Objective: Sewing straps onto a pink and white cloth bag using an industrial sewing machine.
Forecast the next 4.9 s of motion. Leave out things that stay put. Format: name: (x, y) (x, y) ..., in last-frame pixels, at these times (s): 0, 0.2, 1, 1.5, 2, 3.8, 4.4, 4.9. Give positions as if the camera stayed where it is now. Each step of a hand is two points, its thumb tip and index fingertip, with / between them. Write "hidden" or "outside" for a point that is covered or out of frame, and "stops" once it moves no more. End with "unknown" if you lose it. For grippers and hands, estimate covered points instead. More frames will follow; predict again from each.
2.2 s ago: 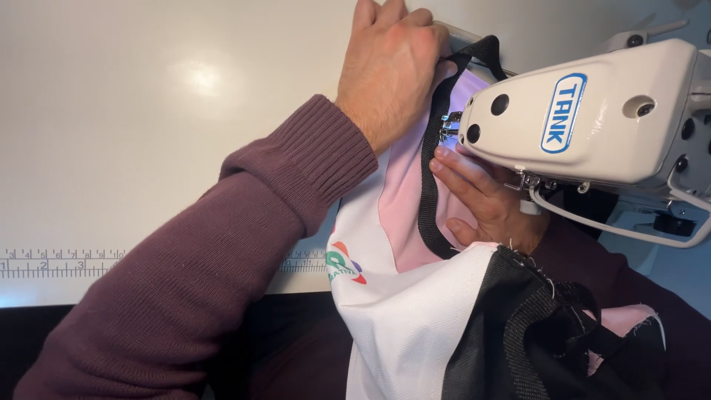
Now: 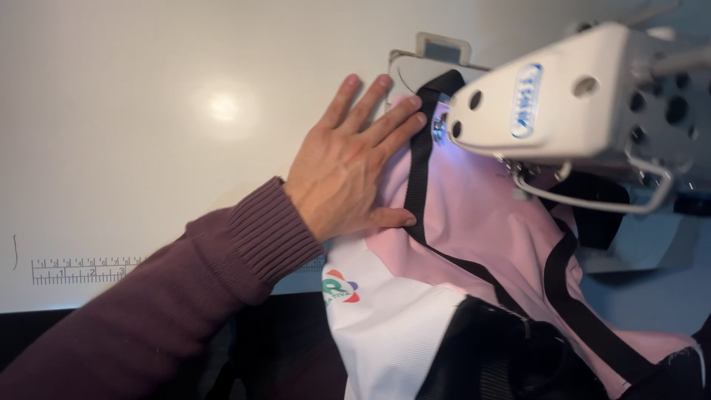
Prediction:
pink and white cloth bag with black straps: (489, 250) (499, 255) (500, 279) (499, 277) stops
left hand: (411, 222)/(415, 112) (425, 222)/(428, 111) (433, 234)/(427, 119) (433, 234)/(434, 136) (438, 242)/(433, 142) (423, 244)/(433, 143) (427, 249)/(428, 138) (428, 247)/(427, 137)

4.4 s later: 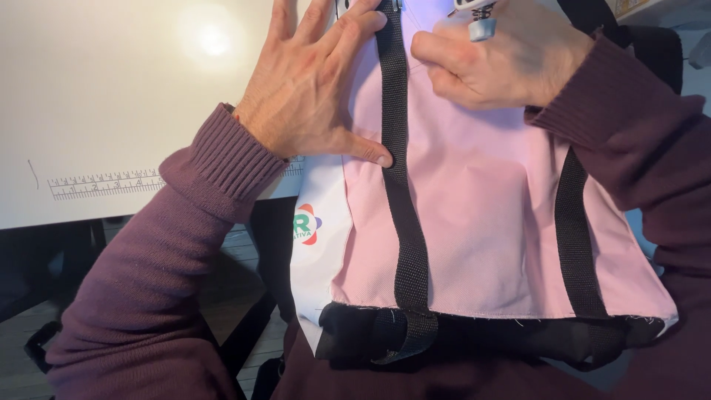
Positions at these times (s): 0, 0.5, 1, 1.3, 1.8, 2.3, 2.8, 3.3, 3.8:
pink and white cloth bag with black straps: (472, 189) (469, 184) (446, 193) (441, 182) (440, 178) (431, 219) (439, 181) (431, 174) (419, 176)
black thread snips: hidden hidden hidden (618, 27) (618, 27) (618, 27) (599, 73) (404, 14) (375, 6)
left hand: (389, 162)/(369, 21) (388, 159)/(367, 20) (396, 107)/(375, 43) (387, 61)/(365, 61) (403, 67)/(374, 72) (398, 83)/(376, 63) (389, 70)/(363, 71) (375, 61)/(354, 53) (376, 56)/(354, 60)
right hand: (441, 64)/(442, 56) (442, 67)/(439, 59) outside (706, 80)/outside (601, 114)/(632, 93) (551, 132)/(535, 124) (610, 86)/(615, 82) (410, 30)/(429, 22) (373, 36)/(395, 8)

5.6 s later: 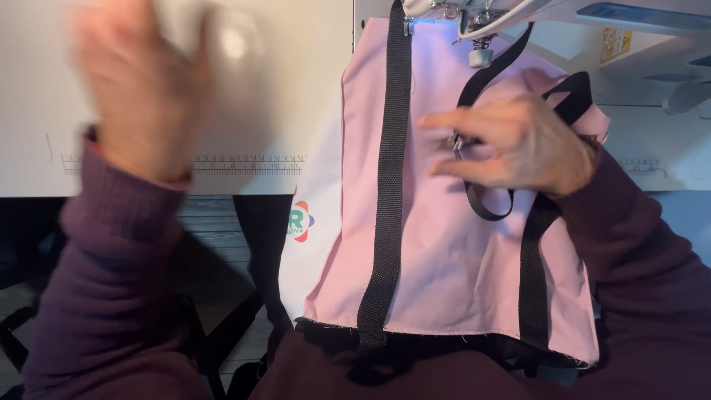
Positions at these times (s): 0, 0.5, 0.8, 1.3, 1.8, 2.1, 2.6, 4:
black thread snips: (455, 143) (456, 125) (447, 102) (462, 92) (435, 84) (450, 116) (431, 96) (435, 89)
left hand: (257, 38)/(235, 18) (400, 132)/(400, 53) (400, 153)/(399, 40) (401, 160)/(404, 68) (397, 161)/(382, 75) (395, 160)/(382, 73) (402, 125)/(385, 48) outside
right hand: (440, 159)/(434, 119) (436, 152)/(423, 121) (446, 94)/(436, 80) (461, 81)/(468, 69) (433, 83)/(441, 69) (431, 121)/(447, 100) (414, 110)/(413, 56) (412, 104)/(412, 51)

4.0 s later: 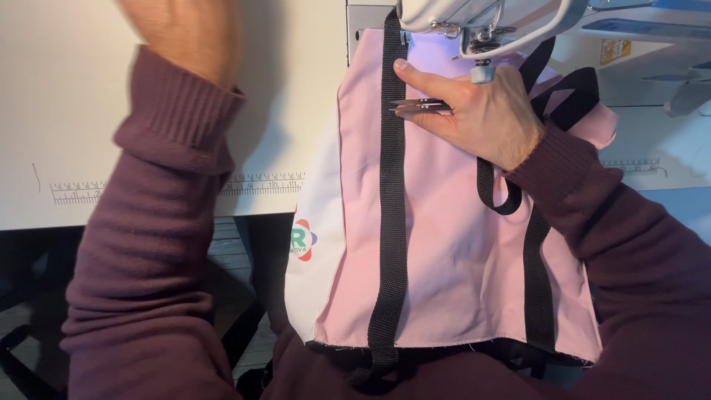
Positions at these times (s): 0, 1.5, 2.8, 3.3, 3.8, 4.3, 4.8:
black thread snips: (423, 107) (423, 113) (424, 76) (439, 78) (438, 48) stops
left hand: (282, 5)/(282, 10) (391, 122)/(383, 68) (391, 121)/(378, 65) stops
right hand: (402, 119)/(400, 69) (434, 136)/(421, 103) (397, 52)/(403, 44) (411, 59)/(420, 52) (417, 34)/(419, 26) stops

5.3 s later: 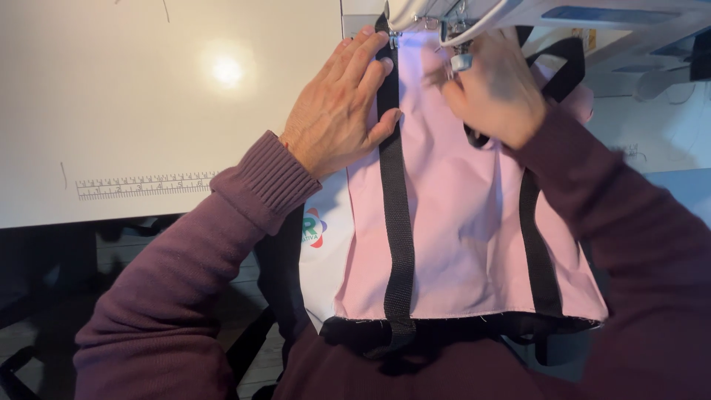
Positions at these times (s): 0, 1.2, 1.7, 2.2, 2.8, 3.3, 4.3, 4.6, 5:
pink and white cloth bag with black straps: (455, 200) (459, 216) stops
black thread snips: (442, 74) (646, 148) (646, 148) (646, 148) (646, 148) (646, 148) (646, 148) (646, 148) (623, 143)
left hand: (394, 112)/(380, 67) (427, 130)/(419, 138) (385, 109)/(374, 126) (338, 206)/(328, 215) (356, 173)/(338, 166) (391, 226)/(418, 204) (414, 237)/(418, 223) (404, 229)/(408, 214) (384, 213)/(381, 209)
right hand: (437, 73)/(437, 52) outside unknown

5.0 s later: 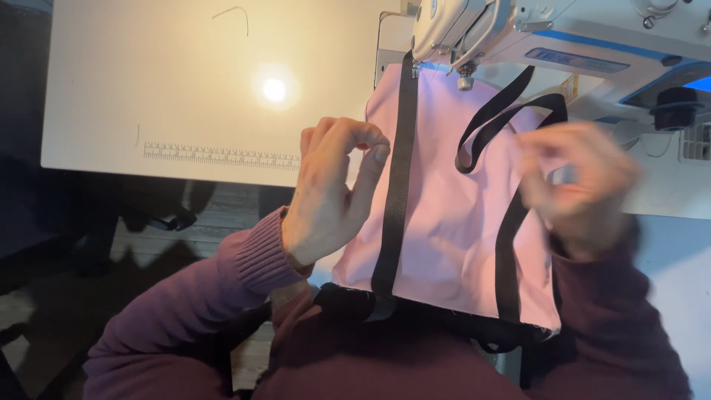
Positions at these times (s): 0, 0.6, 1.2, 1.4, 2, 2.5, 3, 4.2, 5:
black thread snips: (607, 162) (589, 161) (568, 169) (488, 169) (431, 179) (441, 184) (465, 178) hidden hidden
left hand: (384, 153)/(382, 148) (391, 152)/(386, 147) (406, 173)/(407, 168) (404, 180)/(409, 171) (410, 183)/(409, 179) (413, 186)/(411, 184) (413, 186)/(411, 183) (355, 45)/(353, 28) (361, 59)/(359, 39)
right hand: (540, 145)/(538, 147) (594, 177)/(595, 168) (580, 179)/(541, 159) (473, 182)/(467, 161) (427, 192)/(426, 172) (436, 195)/(432, 173) (457, 187)/(450, 166) (619, 181)/(606, 183) (606, 179)/(603, 181)

